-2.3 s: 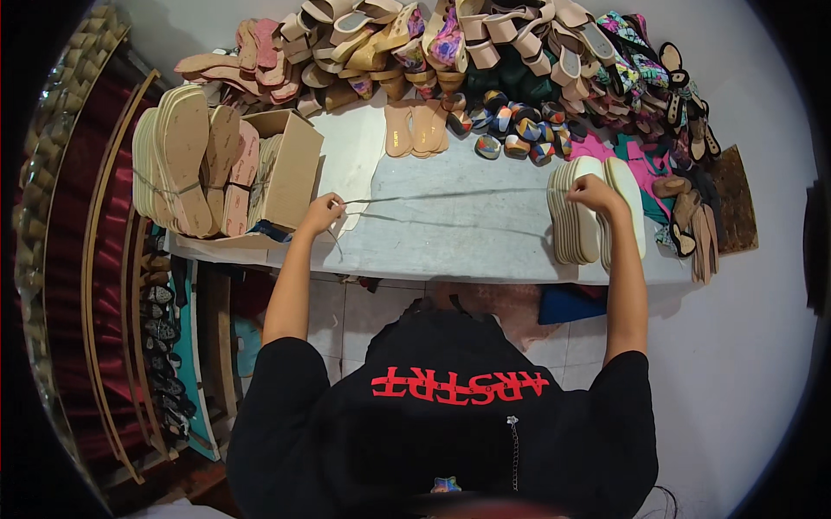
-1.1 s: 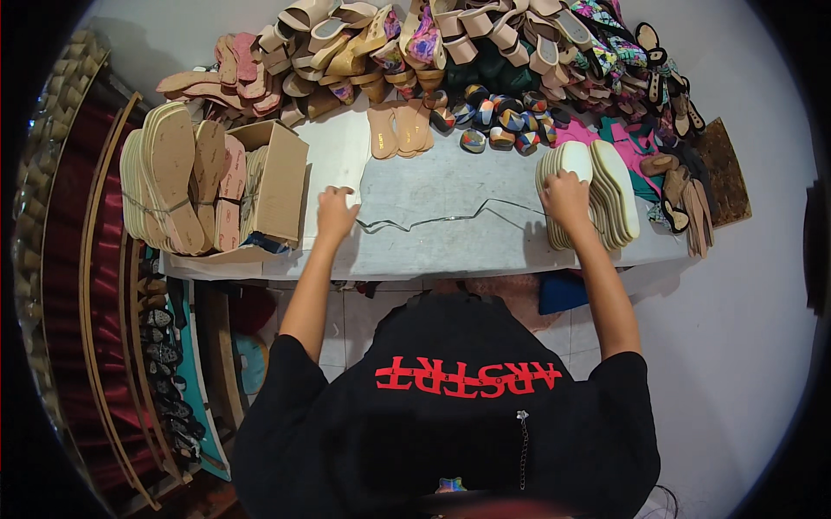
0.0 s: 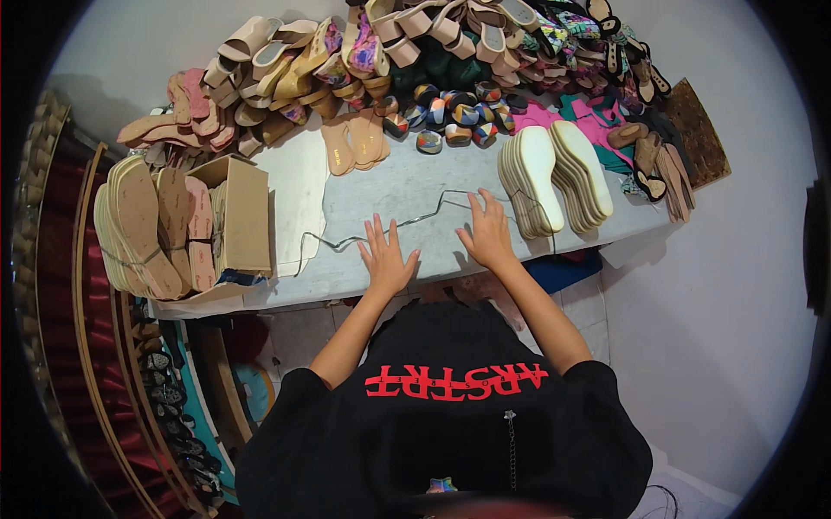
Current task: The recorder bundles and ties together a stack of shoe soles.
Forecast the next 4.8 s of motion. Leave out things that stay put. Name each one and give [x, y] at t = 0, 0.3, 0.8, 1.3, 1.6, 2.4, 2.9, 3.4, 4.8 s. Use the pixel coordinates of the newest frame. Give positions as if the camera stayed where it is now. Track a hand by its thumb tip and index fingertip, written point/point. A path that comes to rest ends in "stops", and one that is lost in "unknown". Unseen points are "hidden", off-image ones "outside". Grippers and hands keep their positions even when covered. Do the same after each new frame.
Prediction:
left hand: [417, 253]/[393, 223] [486, 226]/[481, 204] [512, 207]/[511, 191] [384, 225]/[381, 216] [320, 252]/[313, 232] [311, 239]/[307, 236] [311, 224]/[307, 215] [508, 174]/[485, 173] [493, 159]/[487, 147]
right hand: [464, 231]/[475, 196] [557, 198]/[570, 179] [533, 186]/[527, 196] [534, 181]/[542, 169] [519, 205]/[522, 192] [526, 197]/[532, 194] [532, 198]/[537, 182] [531, 177]/[525, 192] [533, 176]/[529, 161]

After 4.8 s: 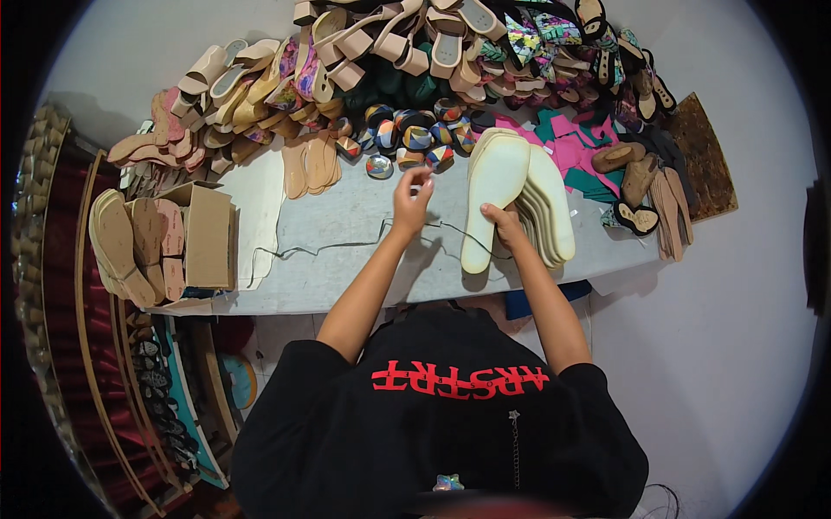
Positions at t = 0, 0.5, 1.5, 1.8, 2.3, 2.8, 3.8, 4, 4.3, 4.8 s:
thin black string: [366, 243] [378, 225] stops
stack of cream shoe soles: [493, 197] [499, 174] [473, 187] [401, 215] [429, 222] [497, 205] [494, 208] [492, 210] [495, 209] [462, 213]
stack of cream shoe soles: [547, 208] [547, 208] [547, 208] [547, 208] [547, 208] [541, 209] [524, 204] [521, 204] [523, 203] [531, 191]
left hand: [438, 189]/[435, 174] [449, 233]/[451, 228] [432, 210]/[428, 196] [406, 245]/[388, 206] [422, 242]/[431, 222] [496, 222]/[494, 209] [498, 224]/[489, 214] [497, 224]/[488, 214] [499, 223]/[489, 212] [465, 230]/[440, 212]
right hand: [484, 207]/[488, 187] [483, 206]/[504, 167] [464, 207]/[462, 186] [399, 232]/[398, 208] [468, 204]/[470, 197] [553, 199]/[544, 207] [532, 201]/[522, 212] [527, 205]/[518, 212] [525, 209]/[520, 215] [540, 195]/[524, 196]

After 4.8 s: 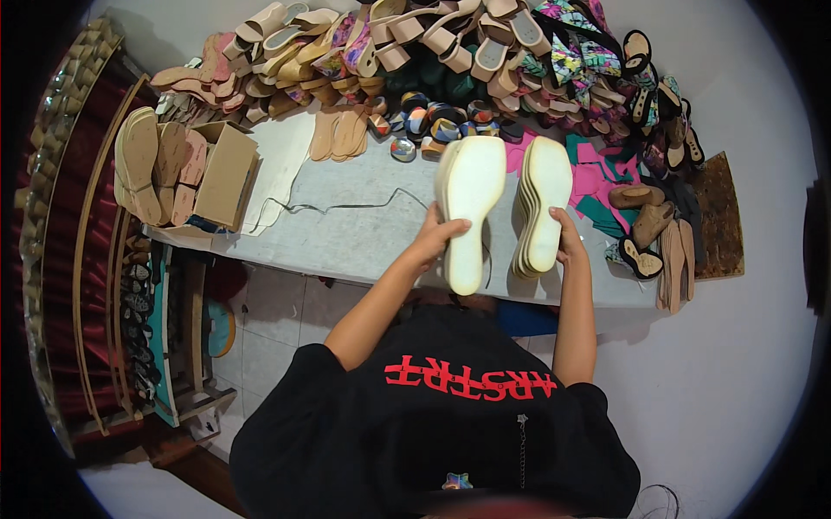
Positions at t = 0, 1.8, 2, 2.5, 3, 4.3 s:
stack of cream shoe soles: [469, 208] [342, 203] [345, 205] [345, 206] [343, 204] [352, 206]
stack of cream shoe soles: [541, 205] [397, 210] [403, 212] [403, 213] [393, 210] [396, 210]
left hand: [467, 224]/[449, 204] [355, 235]/[323, 190] [354, 235]/[324, 197] [355, 239]/[327, 200] [347, 266]/[324, 203] [349, 170]/[337, 153]
right hand: [549, 210]/[534, 209] [385, 223]/[448, 198] [399, 223]/[449, 206] [398, 224]/[449, 211] [371, 267]/[414, 213] [370, 270]/[389, 215]

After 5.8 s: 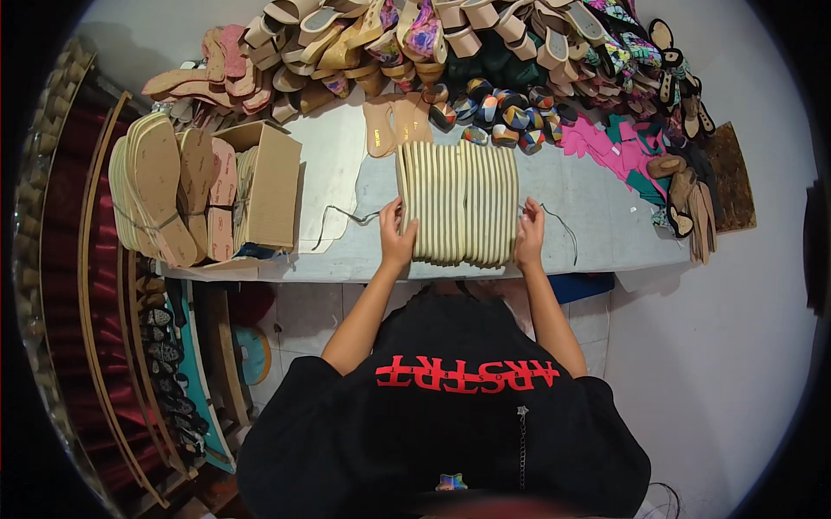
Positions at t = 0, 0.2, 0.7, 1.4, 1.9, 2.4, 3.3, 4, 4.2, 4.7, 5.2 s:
thin black string: [360, 219] [360, 219] [360, 219] [557, 217] [546, 193] [546, 209] [479, 187] [479, 172] [480, 178] [493, 165] [498, 172]
left hand: [415, 220]/[400, 199] [431, 223]/[401, 195] [479, 216]/[413, 180] [483, 216]/[413, 178] [482, 215]/[412, 178] [484, 215]/[415, 179] [370, 209]/[376, 220] [344, 190]/[354, 193] [341, 188]/[354, 185] [430, 163]/[442, 170] [467, 164]/[478, 166]
right hand: [517, 220]/[526, 201] [520, 219]/[522, 204] [516, 225]/[514, 208] [505, 220]/[510, 225] [516, 218]/[517, 216] [516, 223]/[518, 223] [504, 204]/[496, 198] [503, 203]/[501, 202] [502, 202]/[500, 201] [508, 200]/[508, 198] [501, 186]/[499, 185]

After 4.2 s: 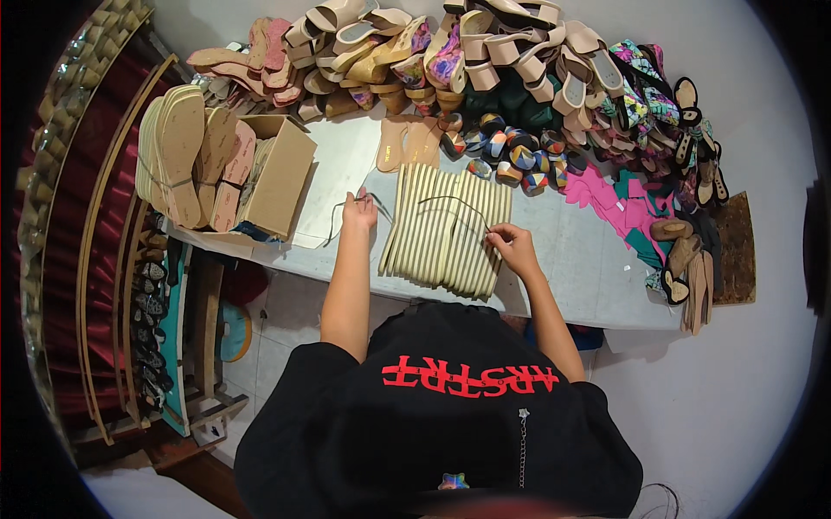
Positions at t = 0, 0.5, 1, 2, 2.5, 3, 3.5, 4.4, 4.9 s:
thin black string: [473, 209] [477, 196] [477, 200] [473, 202] [466, 198] [453, 197] [461, 206] [458, 221] [441, 232]
left hand: [347, 194]/[360, 194] [426, 185]/[437, 194] [461, 193]/[472, 197] [468, 210]/[469, 208] [467, 198]/[465, 200] [463, 205]/[459, 203] [459, 209]/[456, 206] [429, 214]/[425, 214] [402, 216]/[398, 220]
right hand: [491, 236]/[490, 235] [497, 235]/[497, 233] [490, 219]/[488, 218] [474, 205]/[479, 200] [478, 208]/[472, 203] [463, 209]/[468, 207] [465, 214]/[470, 207] [501, 209]/[493, 197] [488, 230]/[482, 226]

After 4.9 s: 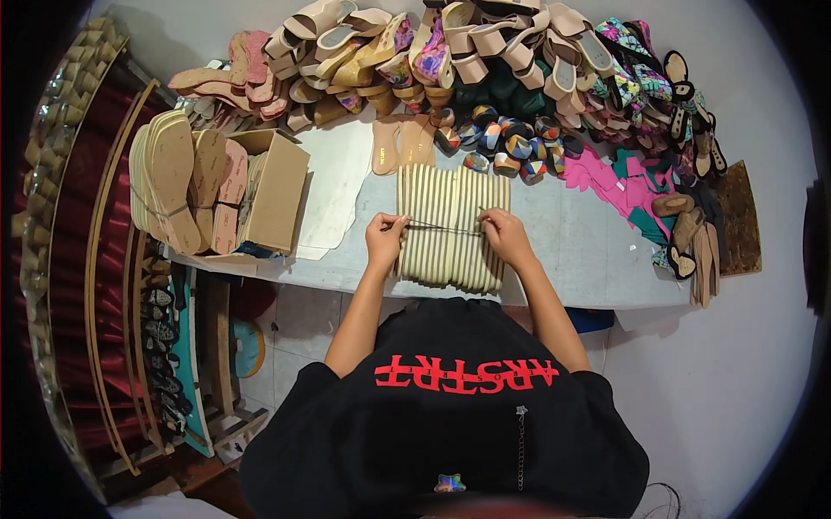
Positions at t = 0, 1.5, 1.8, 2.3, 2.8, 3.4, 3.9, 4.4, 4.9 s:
left hand: [403, 217]/[400, 222] [435, 234]/[427, 226] [434, 231]/[428, 227] [434, 226]/[434, 224] [455, 229]/[446, 228] [445, 226]/[437, 229] [444, 222]/[437, 226] [443, 223]/[437, 225] [447, 244]/[443, 243]
right hand: [491, 224]/[485, 220] [472, 227]/[474, 238] [476, 234]/[479, 231] [477, 224]/[481, 221] [465, 221]/[476, 227] [473, 224]/[479, 226] [461, 231]/[462, 228] [458, 224]/[457, 224] [456, 231]/[456, 230]

